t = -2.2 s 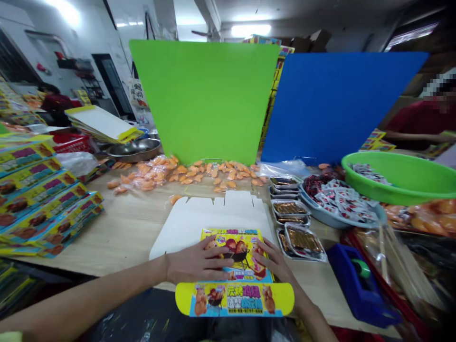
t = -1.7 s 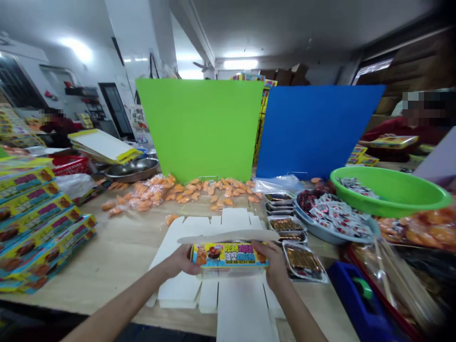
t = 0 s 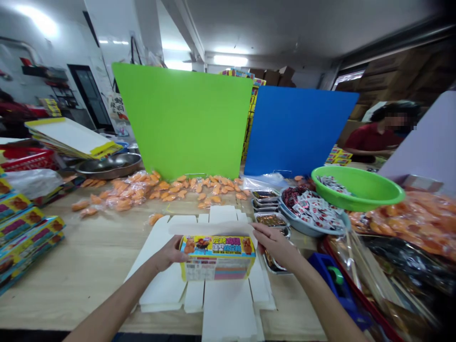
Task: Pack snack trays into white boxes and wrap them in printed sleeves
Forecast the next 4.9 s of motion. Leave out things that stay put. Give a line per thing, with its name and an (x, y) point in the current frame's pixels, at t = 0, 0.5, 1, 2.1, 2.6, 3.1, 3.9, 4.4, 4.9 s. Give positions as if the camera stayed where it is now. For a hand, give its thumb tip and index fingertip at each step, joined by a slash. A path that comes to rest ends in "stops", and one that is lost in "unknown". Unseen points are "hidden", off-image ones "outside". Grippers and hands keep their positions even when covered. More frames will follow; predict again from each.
yellow printed snack box: (217, 255) (215, 255) (215, 256) (214, 256) (216, 258) (212, 259) (232, 255) (228, 257) (231, 254)
left hand: (189, 261)/(200, 244) (188, 262)/(199, 244) (177, 233)/(168, 248) (185, 254)/(189, 246) (186, 260)/(186, 256) (188, 274)/(191, 256) (214, 259)/(225, 257) (217, 262)/(230, 256) (218, 263)/(230, 255)
right hand: (253, 231)/(242, 228) (249, 258)/(245, 238) (244, 256)/(242, 238) unknown

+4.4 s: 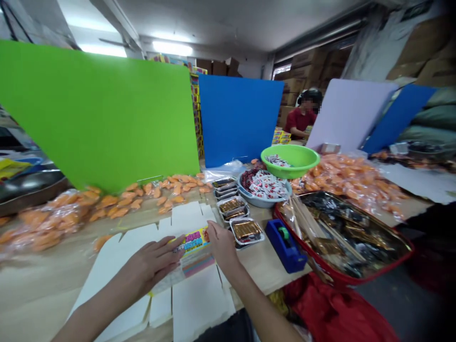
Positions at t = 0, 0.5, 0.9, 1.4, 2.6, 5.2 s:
yellow printed snack box: (187, 255) (191, 250) (192, 253) (192, 257) (192, 255) outside
left hand: (174, 264)/(188, 253) (177, 265)/(189, 252) (179, 266)/(188, 253) (179, 267)/(187, 252) (184, 260)/(187, 246) (96, 291)/(85, 292)
right hand: (211, 223)/(203, 232) (223, 220)/(218, 217) (301, 246)/(300, 252) (302, 246)/(302, 252) (307, 272)/(307, 274) unknown

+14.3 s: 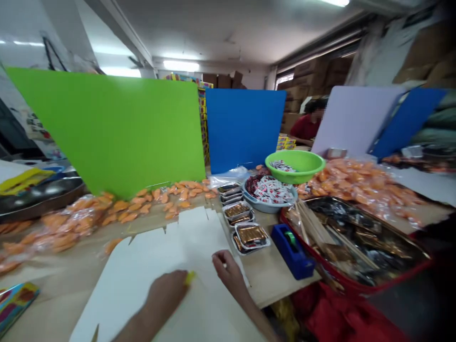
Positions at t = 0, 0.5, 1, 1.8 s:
yellow printed snack box: (146, 285) (157, 254) (163, 251) (177, 252)
packet of wooden skewers: hidden hidden (308, 215) (182, 266)
left hand: (179, 283)/(183, 281) (139, 260)/(139, 258) (141, 268)/(142, 254) (148, 266)/(142, 252)

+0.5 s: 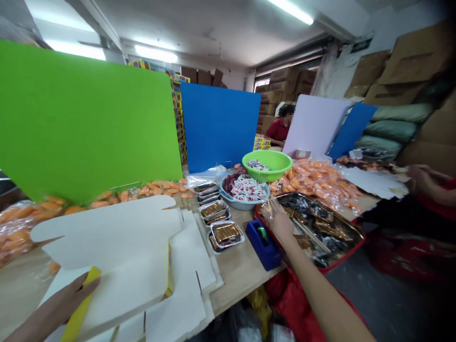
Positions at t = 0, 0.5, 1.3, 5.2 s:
yellow printed snack box: (121, 266) (128, 262) (146, 261) hidden
packet of wooden skewers: hidden (277, 211) (152, 276) hidden
left hand: (96, 277)/(97, 274) (99, 286)/(100, 269) (107, 282)/(100, 267) (1, 243)/outside

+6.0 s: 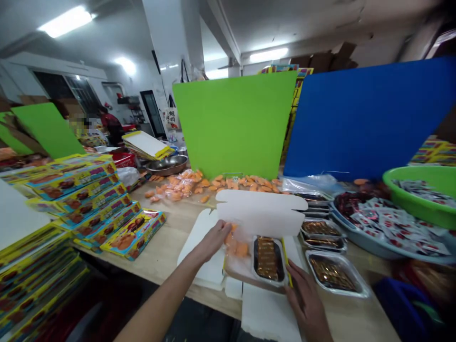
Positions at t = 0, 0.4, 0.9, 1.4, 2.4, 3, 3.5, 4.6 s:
yellow printed snack box: (256, 245) (256, 244) (257, 244) (258, 255) (255, 258) (242, 242) (257, 257) (251, 255)
left hand: (231, 225)/(231, 232) (248, 246)/(244, 231) (224, 213)/(215, 201) (235, 237)/(237, 222) (228, 275)/(238, 242) (227, 265)/(239, 256) (228, 255)/(238, 245) (216, 231)/(211, 234)
right hand: (288, 285)/(287, 266) (288, 287)/(286, 267) (297, 223)/(302, 217) (290, 240)/(284, 233) unknown

